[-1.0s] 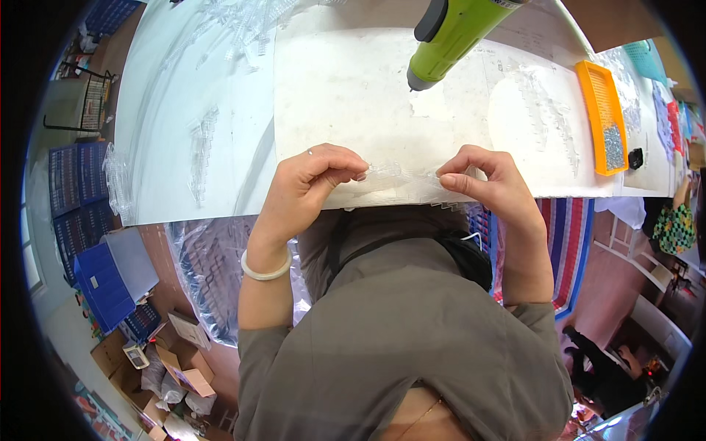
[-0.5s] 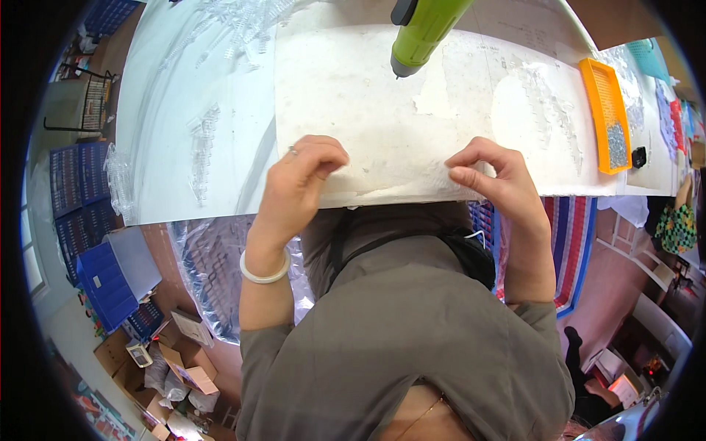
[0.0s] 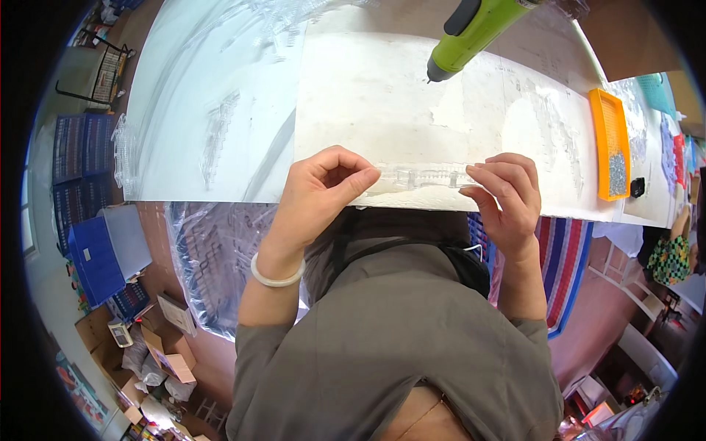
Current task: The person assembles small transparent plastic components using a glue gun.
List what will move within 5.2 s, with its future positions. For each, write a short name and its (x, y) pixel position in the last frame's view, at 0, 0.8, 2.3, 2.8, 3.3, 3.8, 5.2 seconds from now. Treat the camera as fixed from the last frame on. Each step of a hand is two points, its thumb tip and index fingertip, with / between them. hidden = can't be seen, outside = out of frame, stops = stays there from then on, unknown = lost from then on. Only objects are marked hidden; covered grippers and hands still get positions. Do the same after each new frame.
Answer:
clear plastic piece with zigzag edge: (419, 176) (412, 177) (430, 199) (433, 204) (442, 201) (435, 232) (435, 222)
left hand: (373, 177)/(371, 176) (384, 181)/(384, 152) (385, 187)/(389, 185) (392, 199)/(396, 192) (400, 210)/(408, 185) (404, 239)/(408, 229) (404, 228)/(420, 212)
right hand: (462, 188)/(472, 170) (455, 191)/(460, 176) (484, 203)/(478, 184) (481, 215)/(481, 193) (487, 216)/(494, 198) (486, 232)/(481, 213) (468, 216)/(464, 219)

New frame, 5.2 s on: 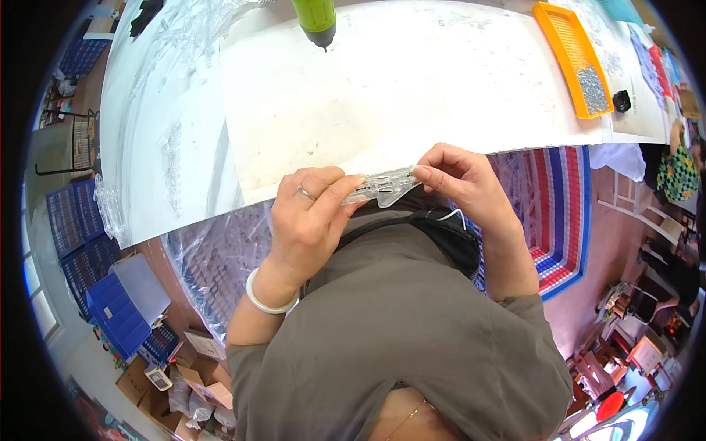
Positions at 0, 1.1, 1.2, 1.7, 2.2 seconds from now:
clear plastic piece with zigzag edge: (381, 186) (393, 194) (389, 195) (365, 195) (338, 187)
left hand: (352, 201)/(356, 179) (383, 197)/(385, 189) (375, 196)/(380, 189) (367, 191)/(369, 186) (349, 173)/(353, 164)
right hand: (417, 170)/(416, 174) (442, 172)/(437, 164) (441, 173)/(436, 162) (454, 145)/(454, 135) (414, 152)/(412, 127)

